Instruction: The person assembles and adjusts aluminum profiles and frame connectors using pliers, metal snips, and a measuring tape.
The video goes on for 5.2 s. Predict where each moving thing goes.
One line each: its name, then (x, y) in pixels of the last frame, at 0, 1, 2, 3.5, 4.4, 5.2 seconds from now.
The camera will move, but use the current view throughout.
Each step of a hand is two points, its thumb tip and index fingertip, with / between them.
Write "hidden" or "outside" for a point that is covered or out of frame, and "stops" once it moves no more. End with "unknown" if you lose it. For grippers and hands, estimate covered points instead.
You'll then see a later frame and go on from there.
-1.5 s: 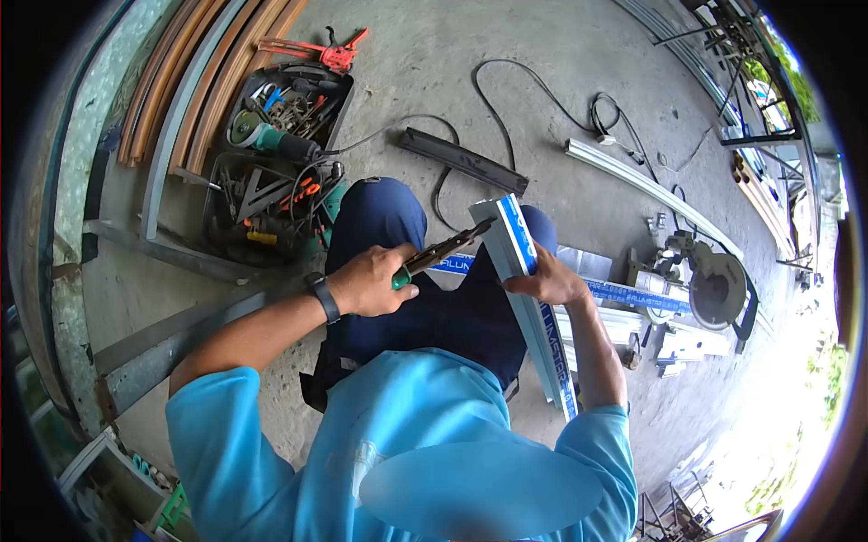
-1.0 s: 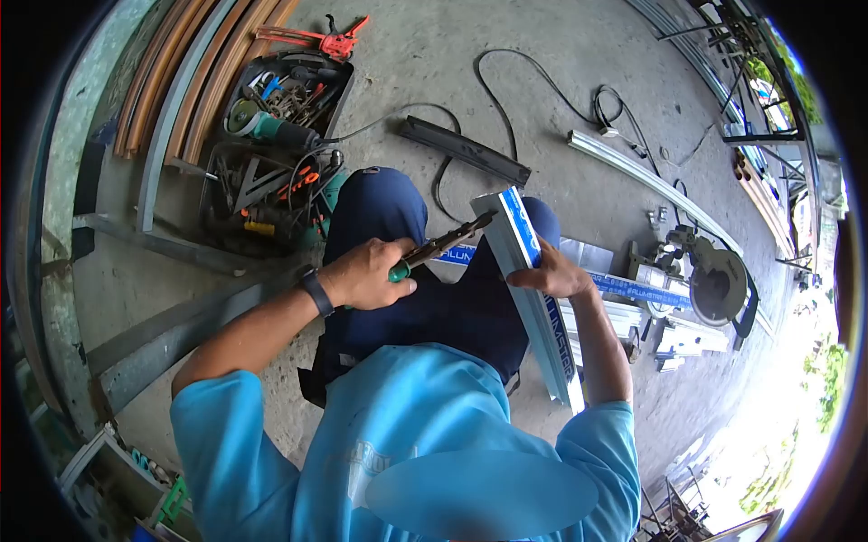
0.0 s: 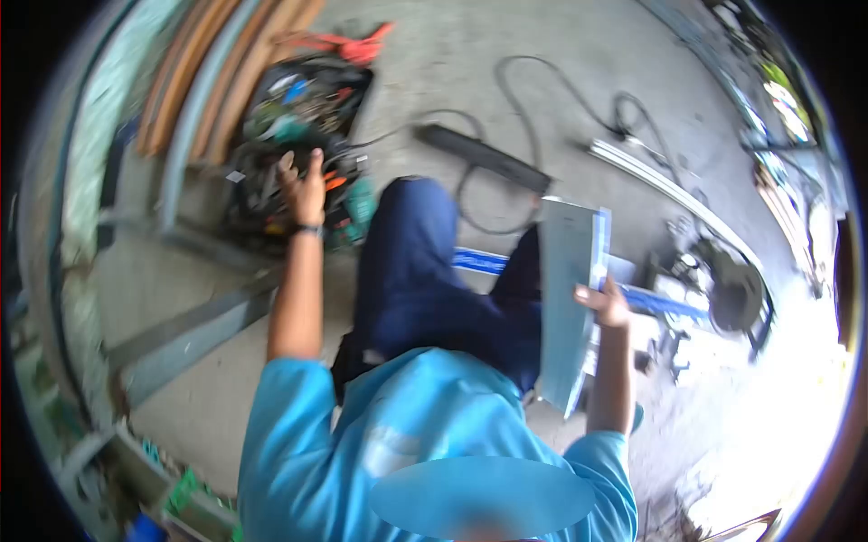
green-handled metal snips: (355, 216) (303, 182) hidden hidden hidden hidden
aluminum profile with blue tape: (570, 301) (570, 311) (605, 362) (555, 479) (629, 500) (620, 448)
white ALUMDRAGON aluminum profile: (634, 327) (634, 327) (634, 327) (617, 344) (676, 426) (624, 390)
left hand: (317, 154)/(296, 160) (557, 238)/(562, 235) (592, 210)/(587, 210) (609, 344)/(615, 319) (633, 402)/(697, 389) (553, 364)/(624, 343)
right hand: (571, 294)/(560, 265) (554, 316)/(555, 254) (622, 402)/(589, 335) (571, 489)/(555, 463) (625, 514)/(664, 473) (584, 461)/(650, 424)

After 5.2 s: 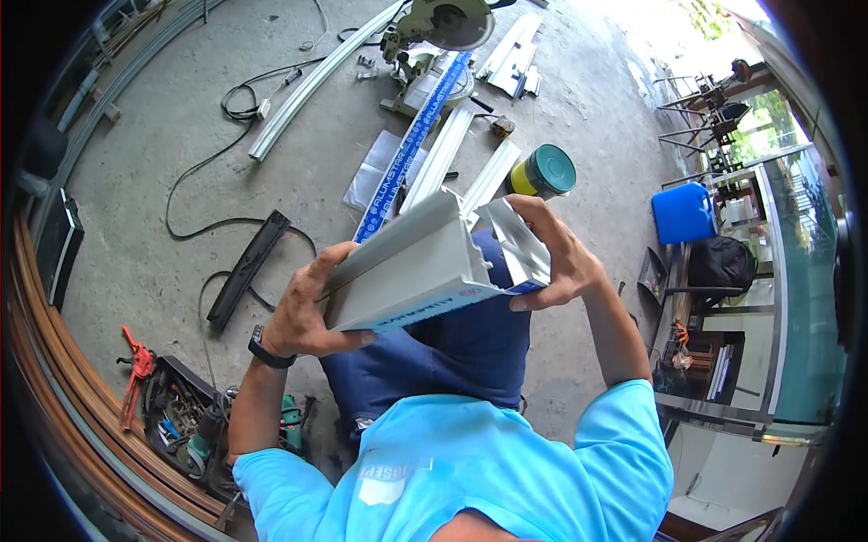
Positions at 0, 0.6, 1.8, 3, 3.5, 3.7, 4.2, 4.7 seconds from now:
aluminum profile with blue tape: (519, 251) (503, 266) (554, 279) (555, 273) (553, 274) (551, 272) (547, 271) (556, 272)
white ALUMDRAGON aluminum profile: (407, 268) (414, 280) (387, 305) (401, 377) (402, 380) (395, 379) (384, 377) (383, 373)
left hand: (366, 339)/(363, 246) (377, 341)/(376, 259) (363, 282)/(311, 236) (368, 241)/(414, 267) (376, 249)/(425, 281) (379, 252)/(422, 280) (370, 254)/(409, 277) (379, 249)/(418, 276)
right hand: (519, 302)/(502, 200) (506, 314)/(485, 217) (534, 190)/(470, 243) (466, 203)/(445, 221) (453, 220)/(439, 229) (449, 219)/(436, 227) (456, 204)/(444, 217) (466, 214)/(454, 234)

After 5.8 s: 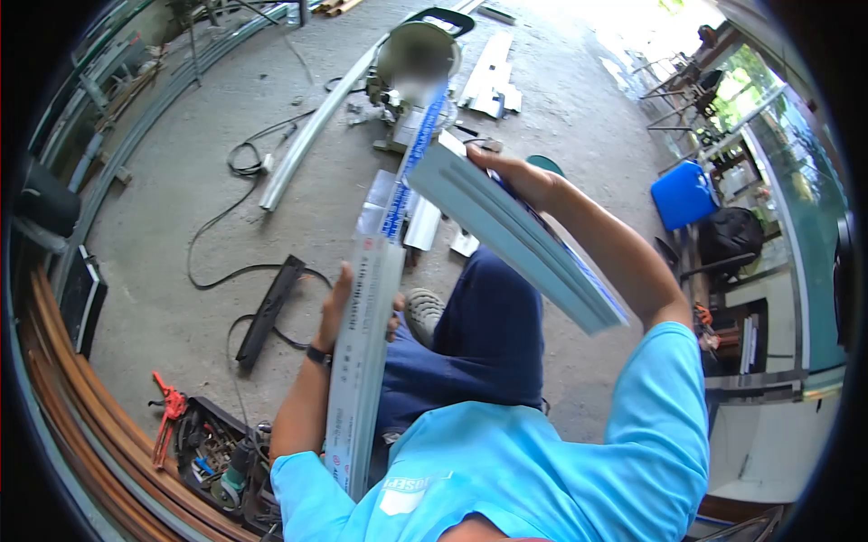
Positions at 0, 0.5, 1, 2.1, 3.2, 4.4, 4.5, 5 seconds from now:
aluminum profile with blue tape: (522, 233) (581, 168) (560, 138) (391, 190) (633, 172) (617, 190) (616, 187) (520, 129)
white ALUMDRAGON aluminum profile: (362, 359) (365, 349) (382, 330) (318, 275) (363, 304) (370, 309) (371, 309) (325, 239)
left hand: (337, 265)/(395, 276) (331, 261)/(391, 259) (353, 239)/(416, 232) (266, 204)/(308, 173) (225, 375)/(216, 294) (227, 324)/(234, 304) (227, 326)/(233, 305) (281, 246)/(281, 212)
right hand: (471, 148)/(446, 182) (638, 58)/(560, 49) (702, 171)/(678, 115) (490, 268)/(450, 242) (561, 248)/(554, 197) (532, 259)/(540, 198) (527, 258)/(535, 197) (523, 173)/(488, 175)

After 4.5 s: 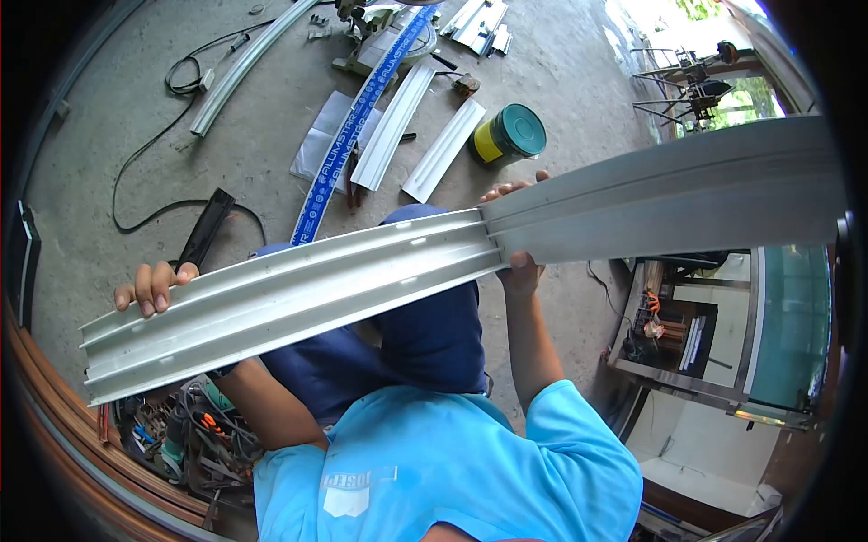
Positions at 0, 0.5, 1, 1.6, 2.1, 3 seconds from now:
aluminum profile with blue tape: (651, 201) (546, 83) (426, 78) (391, 100) (456, 62) (416, 54)
white ALUMDRAGON aluminum profile: (298, 298) (234, 210) (138, 162) (136, 161) (136, 218) (106, 265)
left hand: (124, 336)/(124, 313) (168, 232)/(177, 167) (118, 213)/(135, 138) (161, 225)/(166, 150) (174, 224)/(186, 175) (164, 260)/(140, 192)
right hand: (519, 262)/(535, 172) (539, 145)/(481, 130) (443, 108)/(382, 120) (408, 127)/(345, 139) (401, 144)/(362, 146) (615, 409)/(579, 289)

